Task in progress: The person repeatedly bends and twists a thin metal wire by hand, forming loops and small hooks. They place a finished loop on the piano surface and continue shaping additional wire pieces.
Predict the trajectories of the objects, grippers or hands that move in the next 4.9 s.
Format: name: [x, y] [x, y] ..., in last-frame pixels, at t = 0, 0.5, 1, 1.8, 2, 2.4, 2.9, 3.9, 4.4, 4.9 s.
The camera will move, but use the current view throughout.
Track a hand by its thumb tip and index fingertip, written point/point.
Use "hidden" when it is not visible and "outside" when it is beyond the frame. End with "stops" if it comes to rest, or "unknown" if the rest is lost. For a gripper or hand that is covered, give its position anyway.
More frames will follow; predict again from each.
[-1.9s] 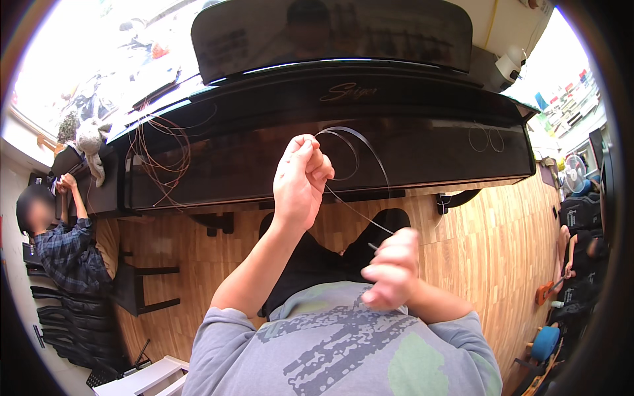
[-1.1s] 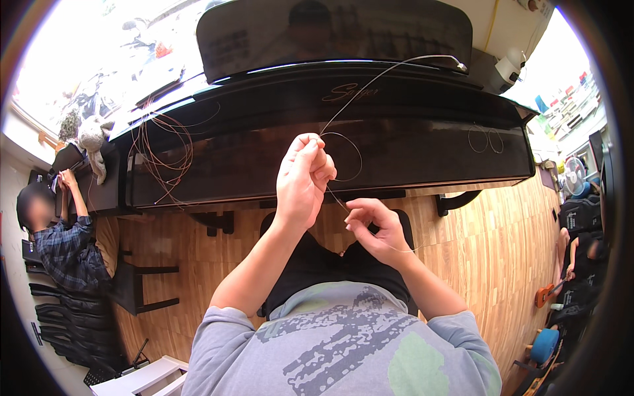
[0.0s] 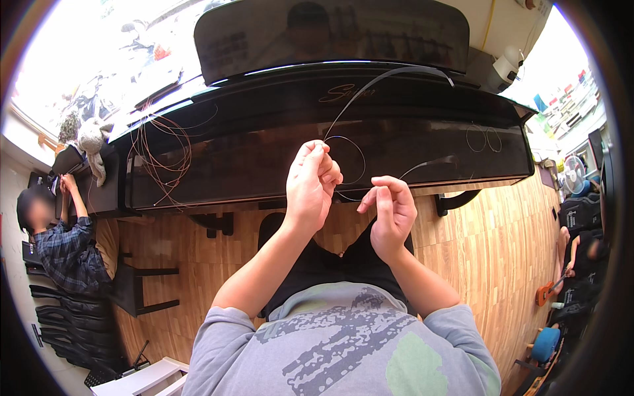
thin silver wire: [362, 154] [353, 148] [351, 151] [354, 158] [355, 158] [347, 156] [354, 162] [346, 163] [342, 152] [337, 145]
left hand: [317, 146]/[325, 150] [331, 154]/[338, 158] [338, 160]/[344, 163] [341, 158]/[350, 157] [349, 160]/[356, 148] [338, 153]/[340, 151] [337, 154]/[338, 152] [331, 179]/[321, 160] [330, 151]/[333, 175] [316, 143]/[320, 165]
right hand: [382, 190]/[375, 180] [379, 159]/[367, 155] [375, 153]/[356, 149] [365, 153]/[359, 172] [364, 153]/[359, 169] [351, 171]/[351, 155] [375, 160]/[379, 136] [361, 145]/[367, 165] [356, 139]/[362, 163] [358, 149]/[349, 162]

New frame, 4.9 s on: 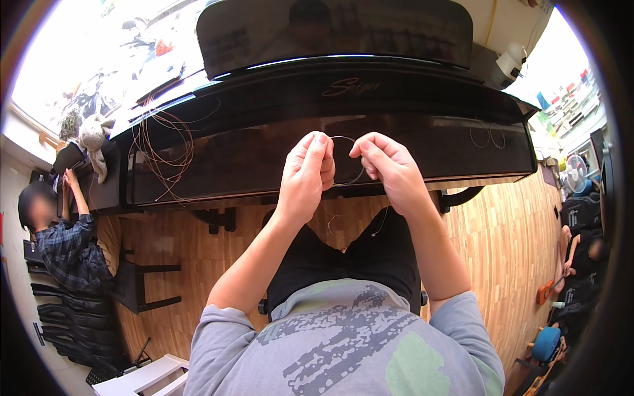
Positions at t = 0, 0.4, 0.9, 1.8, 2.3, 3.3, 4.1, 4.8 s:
thin silver wire: [343, 138] [353, 144] [354, 144] [347, 138] [352, 143] [352, 141] [344, 137] [342, 148]
left hand: [321, 136]/[326, 158] [319, 136]/[324, 157] [321, 138]/[327, 157] [304, 136]/[311, 155] [314, 141]/[320, 160] [314, 138]/[320, 159] [302, 136]/[306, 152] [322, 148]/[329, 165]
right hand: [364, 142]/[354, 155] [381, 160]/[372, 162] [372, 149]/[371, 151] [380, 158]/[364, 170] [376, 149]/[356, 146] [370, 152]/[371, 143] [369, 159]/[366, 147] [355, 152]/[351, 163]

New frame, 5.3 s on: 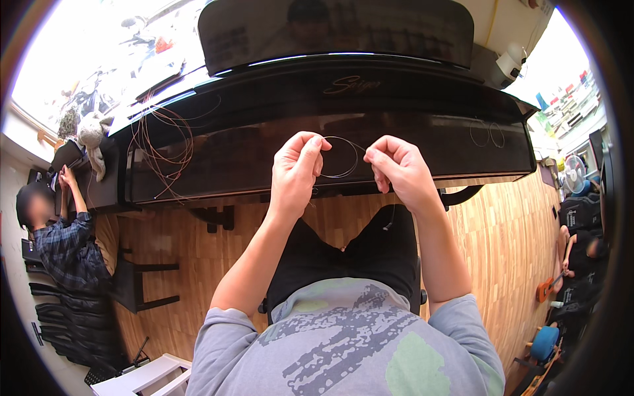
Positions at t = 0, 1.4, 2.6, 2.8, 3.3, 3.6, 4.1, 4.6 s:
thin silver wire: [351, 145] [348, 125] [357, 123] [350, 121] [346, 116] [345, 124] [354, 125] [349, 120]
left hand: [318, 139]/[328, 147] [325, 142]/[334, 150] [329, 155]/[335, 157] [327, 148]/[337, 155] [317, 144]/[329, 151] [316, 149]/[325, 154] [331, 160]/[337, 161] [324, 151]/[335, 157]
right hand: [369, 149]/[366, 157] [367, 148]/[366, 151] [389, 139]/[379, 143] [372, 153]/[368, 152] [376, 153]/[382, 126] [381, 149]/[373, 151] [379, 144]/[378, 147] [373, 152]/[370, 151]

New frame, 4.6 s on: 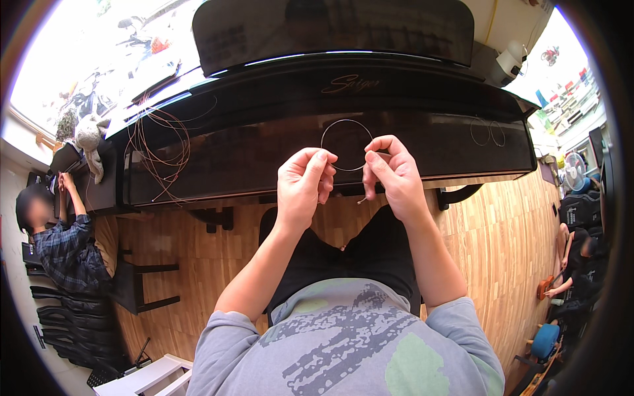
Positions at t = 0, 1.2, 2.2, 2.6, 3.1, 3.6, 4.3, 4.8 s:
thin silver wire: [347, 121] [345, 122] [348, 152] [350, 150] [347, 152] [354, 153] [354, 153] [354, 158]
left hand: [322, 153]/[333, 158] [320, 163]/[329, 154] [318, 137]/[328, 143] [315, 135]/[326, 137] [312, 136]/[323, 137] [330, 146]/[339, 148] [334, 152]/[341, 153] [319, 145]/[326, 146]
right hand: [371, 153]/[369, 152] [368, 156]/[361, 166] [389, 178]/[400, 193] [372, 160]/[362, 165] [364, 174]/[354, 171] [358, 182]/[345, 175] [360, 164]/[360, 173] [404, 159]/[400, 143]

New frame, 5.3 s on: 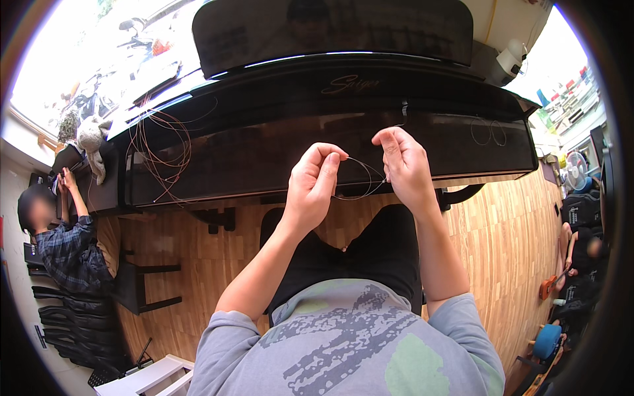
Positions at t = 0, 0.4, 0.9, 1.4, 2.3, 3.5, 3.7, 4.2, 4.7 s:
thin silver wire: [367, 170] [365, 175] [363, 189] [359, 178] [370, 194] [350, 206] [341, 204] [351, 212] [356, 218]
left hand: [335, 155]/[343, 157] [335, 155]/[345, 159] [339, 159]/[346, 162] [329, 154]/[337, 156] [346, 161]/[354, 167] [335, 157]/[337, 161] [326, 151]/[328, 154] [340, 166]/[350, 161] [333, 158]/[347, 159]
right hand: [384, 134]/[376, 144] [375, 142]/[368, 144] [366, 154]/[356, 142] [370, 164]/[365, 169] [369, 171]/[370, 162] [364, 177]/[358, 170] [368, 172]/[360, 167] [369, 172]/[361, 166] [366, 177]/[361, 160]

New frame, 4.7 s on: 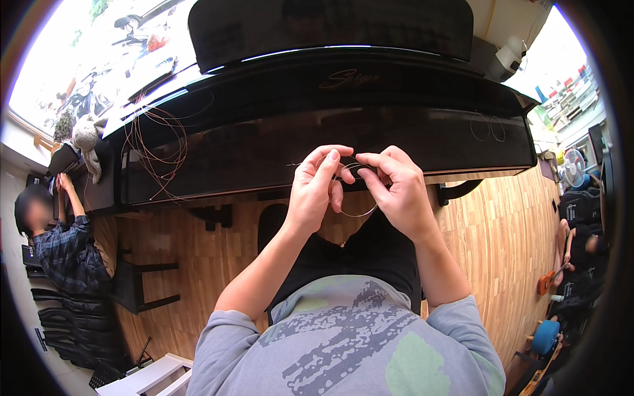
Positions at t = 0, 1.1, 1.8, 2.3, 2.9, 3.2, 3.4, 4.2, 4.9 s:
thin silver wire: [357, 214] [354, 198] [355, 211] [355, 207] [353, 191] [355, 177] [352, 171] [345, 196] [331, 154]
left hand: [334, 152]/[347, 154] [332, 162]/[332, 156] [331, 166]/[335, 163] [331, 159]/[334, 158] [344, 154]/[350, 147] [349, 159]/[354, 153] [343, 155]/[347, 147] [305, 149]/[328, 142] [280, 183]/[251, 156]
right hand: [367, 172]/[362, 155] [362, 181]/[365, 162] [371, 178]/[364, 172] [369, 182]/[364, 181] [368, 156]/[372, 158] [366, 149]/[374, 156] [361, 145]/[370, 152] [364, 157]/[360, 152] [375, 148]/[375, 151]

